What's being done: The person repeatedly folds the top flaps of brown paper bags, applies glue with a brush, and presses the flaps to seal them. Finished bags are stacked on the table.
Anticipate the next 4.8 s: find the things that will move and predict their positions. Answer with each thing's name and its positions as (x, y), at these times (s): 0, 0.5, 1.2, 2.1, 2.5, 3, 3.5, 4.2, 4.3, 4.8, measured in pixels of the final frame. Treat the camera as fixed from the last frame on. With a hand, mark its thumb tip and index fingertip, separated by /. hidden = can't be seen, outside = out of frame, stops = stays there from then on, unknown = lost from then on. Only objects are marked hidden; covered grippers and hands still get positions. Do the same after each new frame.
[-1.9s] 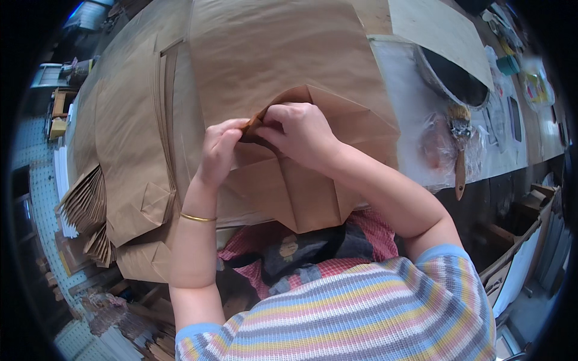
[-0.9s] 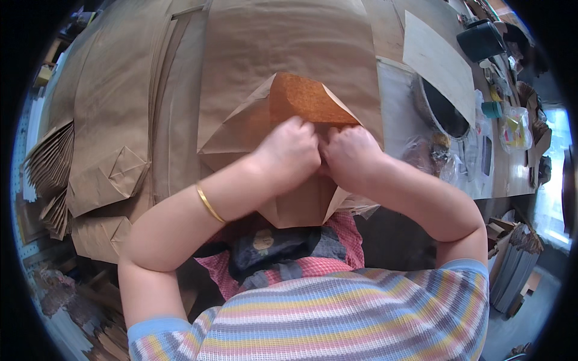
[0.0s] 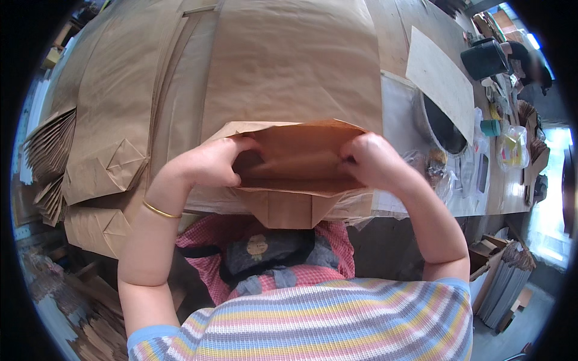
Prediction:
brown paper bag: (293, 97) (302, 94) (299, 86) (296, 84) (302, 81) (292, 94) stops
wooden-handled glue brush: (435, 170) (438, 178) (444, 191) (463, 135) (459, 148) (304, 141) (358, 150) (350, 134) (377, 136) (315, 155)
left hand: (239, 175)/(253, 157) (257, 178)/(255, 148) (237, 189)/(246, 162) (232, 188)/(238, 168) (241, 199)/(252, 150) (266, 195)/(262, 112) (270, 191)/(270, 121) (255, 168)/(247, 164) (258, 153)/(251, 152) (257, 133)/(251, 129)
right hand: (343, 168)/(347, 163) (428, 192)/(425, 175) (439, 194)/(446, 189) (455, 126)/(455, 133) (460, 153)/(458, 145) (296, 137)/(293, 141) (353, 148)/(354, 146) (352, 139)/(349, 132) (376, 139)/(373, 135) (317, 148)/(318, 154)

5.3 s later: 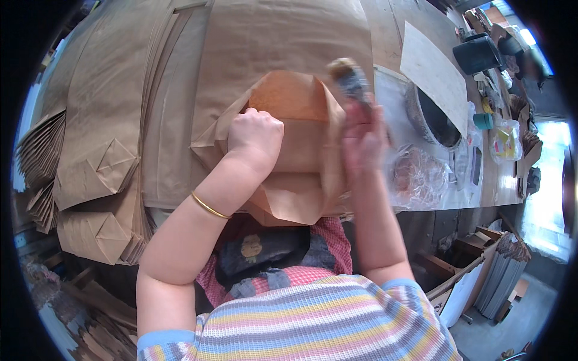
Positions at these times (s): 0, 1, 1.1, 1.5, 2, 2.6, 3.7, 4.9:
brown paper bag: (287, 88) (284, 94) (283, 96) (285, 101) (277, 102) (285, 96) (285, 73) (287, 86)
wooden-handled glue brush: (357, 90) (306, 182) (328, 217) (321, 234) (278, 221) (329, 235) (344, 93) (434, 166)
left hand: (261, 136)/(261, 133) (256, 148)/(257, 114) (256, 149)/(255, 114) (257, 146)/(256, 112) (257, 137)/(262, 117) (251, 137)/(262, 117) (252, 143)/(247, 130) (229, 139)/(234, 127)
right hand: (383, 109)/(366, 94) (319, 173)/(308, 169) (331, 212)/(325, 202) (323, 244)/(317, 233) (288, 234)/(278, 222) (331, 230)/(328, 223) (343, 105)/(339, 92) (346, 155)/(334, 136)

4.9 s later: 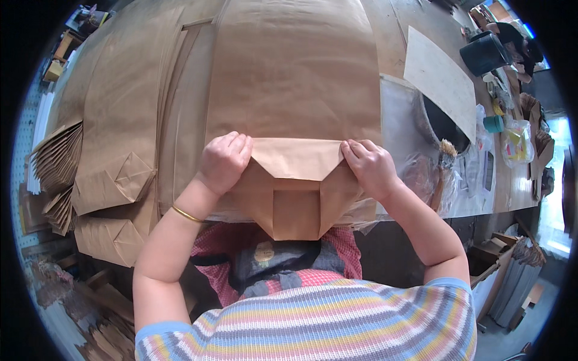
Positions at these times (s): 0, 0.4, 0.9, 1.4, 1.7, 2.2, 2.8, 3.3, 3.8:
brown paper bag: (294, 101) (295, 107) (294, 106) (292, 104) (291, 107) (293, 90) (276, 48) (113, 118) (122, 105)
brown paper bag: hidden hidden hidden hidden hidden hidden (302, 194) (302, 194) (283, 87)
left hand: (241, 152)/(246, 141) (249, 187)/(268, 170) (247, 209)/(256, 193) (259, 158)/(250, 161) (268, 142)/(245, 140) (280, 185)/(276, 138) (277, 139)/(271, 123) (105, 191)/(104, 174) (225, 158)/(223, 137)
right hand: (355, 166)/(342, 147) (360, 196)/(345, 173) (342, 204)/(345, 194) (333, 159)/(340, 158) (322, 143)/(340, 147) (292, 186)/(298, 143) (326, 166)/(325, 151) (314, 151)/(311, 149) (344, 143)/(349, 124)

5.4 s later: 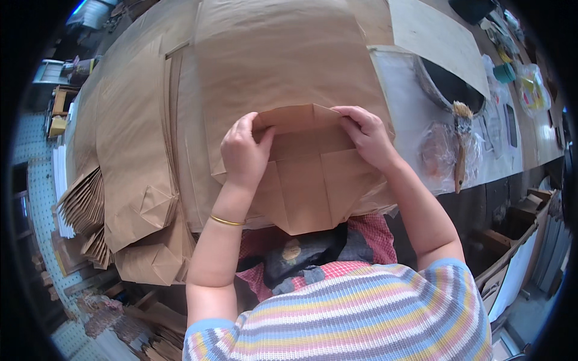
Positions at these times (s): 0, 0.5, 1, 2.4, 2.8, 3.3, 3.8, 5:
brown paper bag: (289, 99) (293, 96) (293, 96) (287, 104) (290, 100) (285, 102) (290, 102) (297, 84)
wooden-handled glue brush: (461, 143) (461, 143) (461, 143) (461, 143) (461, 143) (461, 143) (461, 143) (476, 111)
left hand: (270, 126)/(256, 114) (268, 130)/(255, 119) (259, 129)/(257, 122) (291, 97)/(282, 98) (310, 180)/(312, 173) (259, 180)/(258, 154) (270, 190)/(274, 172) (278, 208)/(268, 153)
right hand: (342, 120)/(335, 112) (287, 142)/(272, 125) (282, 142)/(271, 124) (327, 179)/(326, 168) (348, 168)/(347, 150) (368, 150)/(356, 126) (357, 150)/(360, 145) (478, 115)/(474, 106)

